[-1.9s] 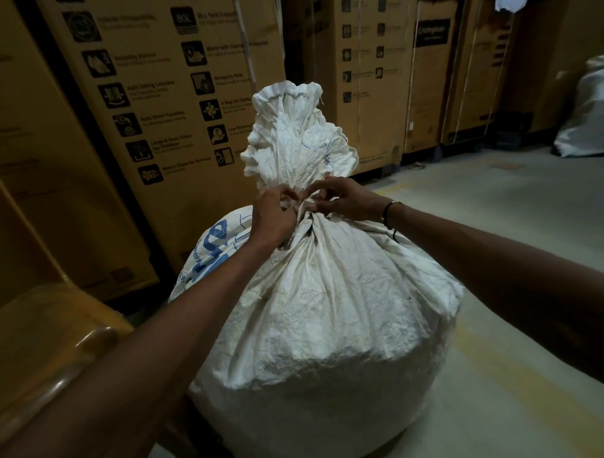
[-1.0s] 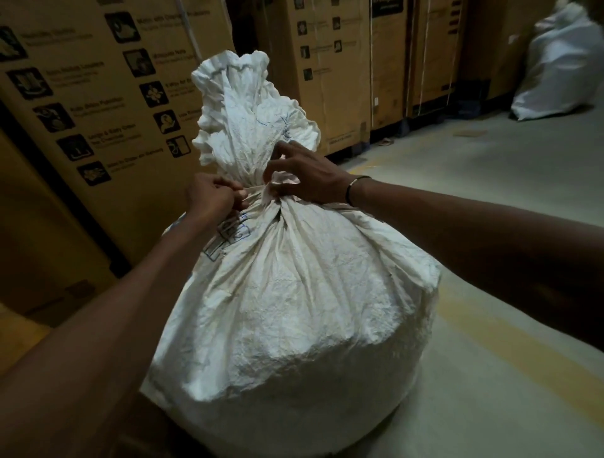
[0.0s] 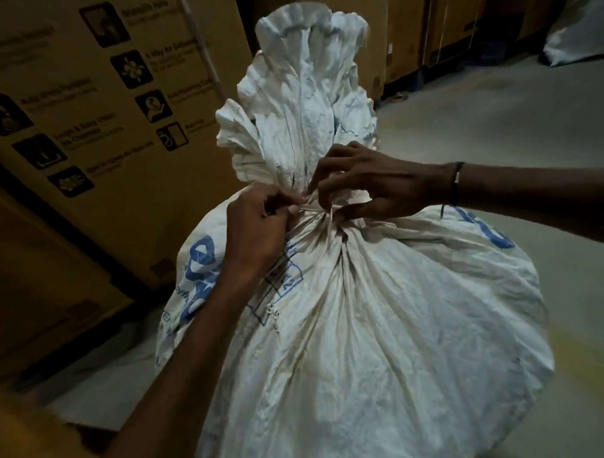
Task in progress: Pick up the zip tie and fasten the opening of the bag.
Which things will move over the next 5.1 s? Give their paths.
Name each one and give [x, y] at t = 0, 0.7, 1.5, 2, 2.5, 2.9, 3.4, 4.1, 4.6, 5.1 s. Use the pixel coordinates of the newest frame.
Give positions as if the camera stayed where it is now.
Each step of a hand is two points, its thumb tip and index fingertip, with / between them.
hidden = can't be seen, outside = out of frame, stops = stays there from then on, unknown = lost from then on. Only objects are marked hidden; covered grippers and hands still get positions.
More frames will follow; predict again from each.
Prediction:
thin white zip tie: [316, 208] [317, 213] [312, 207] [310, 209] [309, 214] [311, 213] [310, 215] [309, 212] [310, 215] [308, 220]
left hand: [292, 209]/[302, 200] [295, 212]/[294, 204] [292, 203]/[291, 195] [293, 212]/[297, 200] [297, 221]/[294, 213] [300, 218]/[298, 207] [300, 219]/[295, 208] [301, 218]/[295, 200] [299, 223]/[296, 209] [300, 230]/[297, 220]
right hand: [332, 218]/[307, 198] [326, 219]/[314, 199] [327, 214]/[317, 202] [323, 214]/[323, 208] [320, 219]/[319, 210] [322, 202]/[324, 212] [311, 203]/[302, 203] [316, 204]/[305, 198] [316, 205]/[306, 204] [317, 211]/[303, 212]

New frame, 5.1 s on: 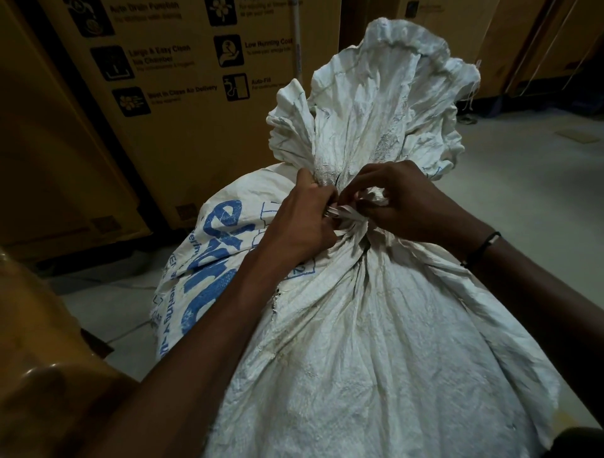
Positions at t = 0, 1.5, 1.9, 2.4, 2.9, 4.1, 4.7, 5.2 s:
thin white zip tie: [345, 212] [336, 205] [338, 202] [339, 201] [358, 203] [377, 218] [375, 214] [371, 213]
left hand: [334, 219]/[334, 208] [337, 218]/[316, 212] [339, 213]/[332, 204] [338, 216]/[330, 212] [348, 212]/[348, 201] [367, 220]/[361, 214] [364, 212]/[358, 192] [355, 212]/[359, 195]
right hand: [359, 205]/[344, 202] [342, 205]/[340, 205] [350, 201]/[344, 205] [351, 198]/[345, 203] [366, 191]/[349, 198] [381, 219]/[381, 207] [381, 219]/[381, 208] [375, 220]/[378, 206]

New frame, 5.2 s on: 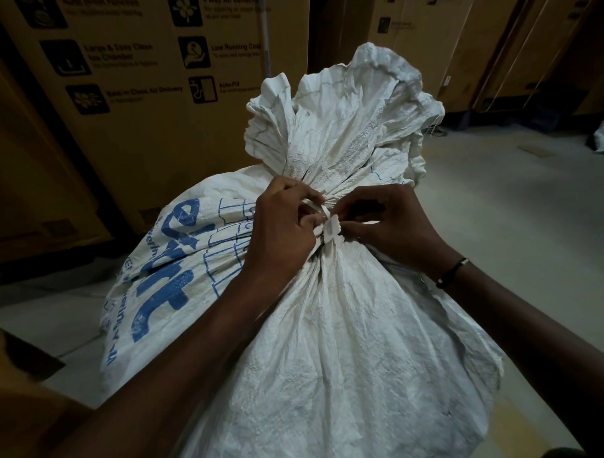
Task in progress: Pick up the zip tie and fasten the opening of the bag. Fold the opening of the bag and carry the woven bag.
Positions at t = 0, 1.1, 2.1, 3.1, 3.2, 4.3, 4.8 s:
white woven sack with blue ekart logo: [310, 293] [312, 294] [310, 283] [284, 160] [284, 160] outside [304, 55]
thin white zip tie: [327, 219] [329, 215] [328, 199] [315, 80] stops
left hand: [316, 218]/[320, 201] [306, 205]/[313, 203] [311, 207]/[316, 191] [269, 140]/[283, 115] [272, 94]/[275, 67] outside outside
right hand: [335, 226]/[339, 212] [345, 221]/[340, 213] [341, 197]/[340, 195] [345, 114]/[364, 105] [345, 102]/[362, 88] outside [316, 19]/[304, 52]

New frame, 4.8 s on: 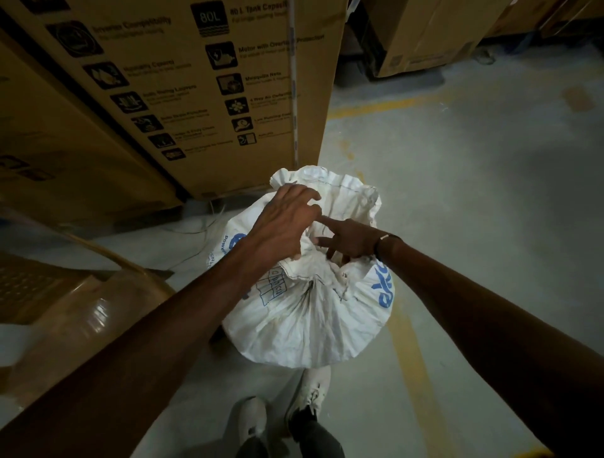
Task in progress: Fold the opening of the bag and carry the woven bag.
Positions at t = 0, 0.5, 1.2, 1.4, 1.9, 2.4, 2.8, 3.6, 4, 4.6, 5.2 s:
white woven sack with blue ekart logo: [304, 279] [296, 275] [297, 272] [297, 268] [292, 271] [294, 272] [296, 273] [295, 275] [295, 270] stops
left hand: [302, 257]/[314, 215] [308, 250]/[320, 230] [296, 264]/[294, 228] [293, 251]/[283, 214] [279, 309]/[271, 225] [316, 233]/[290, 225] [322, 208]/[311, 207] [326, 196]/[313, 191] [325, 179]/[324, 187] [328, 183]/[327, 192] [335, 185]/[326, 193]
right hand: [314, 240]/[312, 215] [291, 286]/[305, 251] [312, 263]/[331, 243] [336, 252]/[352, 238] [371, 246]/[389, 240] [329, 243]/[389, 224] [323, 231]/[334, 224] [337, 200]/[332, 198] [331, 202]/[319, 201] [333, 193]/[330, 193] [337, 199]/[333, 195]

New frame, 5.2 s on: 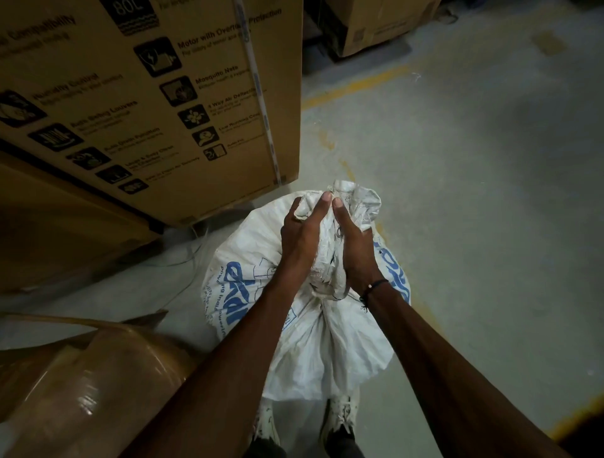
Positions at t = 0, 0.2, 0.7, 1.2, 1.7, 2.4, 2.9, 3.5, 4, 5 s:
white woven sack with blue ekart logo: [307, 297] [308, 300] [313, 335] outside hidden hidden hidden hidden hidden outside
thin white zip tie: [323, 297] [324, 307] [327, 334] [401, 414] hidden hidden hidden hidden hidden hidden
left hand: [331, 190]/[320, 199] [328, 206]/[311, 211] [345, 221]/[331, 236] [536, 164]/[480, 210] unknown
right hand: [335, 204]/[329, 200] [327, 212]/[321, 214] [350, 234]/[338, 242] [554, 199]/[464, 225] unknown

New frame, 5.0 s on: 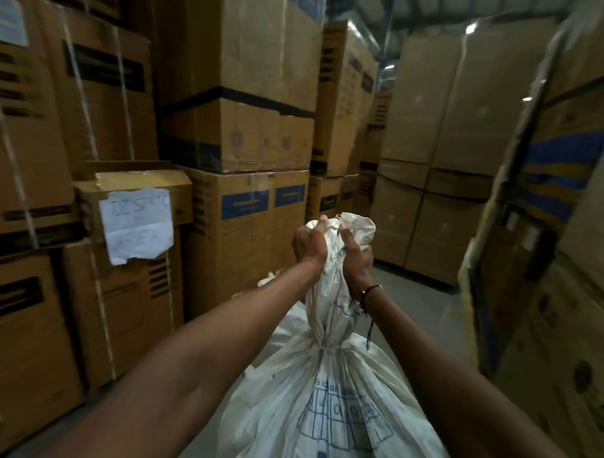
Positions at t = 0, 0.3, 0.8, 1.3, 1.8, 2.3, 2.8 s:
white woven sack with blue ekart logo: [328, 387] [300, 334] [245, 307] [206, 299] [182, 296] [174, 311] [181, 328]
thin white zip tie: [328, 347] [295, 313] [242, 289] [199, 286] [175, 290] [173, 305] [181, 328]
left hand: [324, 219]/[329, 236] [276, 222]/[283, 237] [223, 235]/[229, 242] [173, 251]/[174, 258] [149, 271]/[155, 273] [153, 290]/[159, 289] [160, 312]/[162, 318]
right hand: [338, 225]/[333, 233] [287, 228]/[283, 236] [233, 234]/[233, 239] [182, 250]/[181, 254] [157, 268]/[156, 273] [161, 288]/[160, 292] [167, 312]/[165, 313]

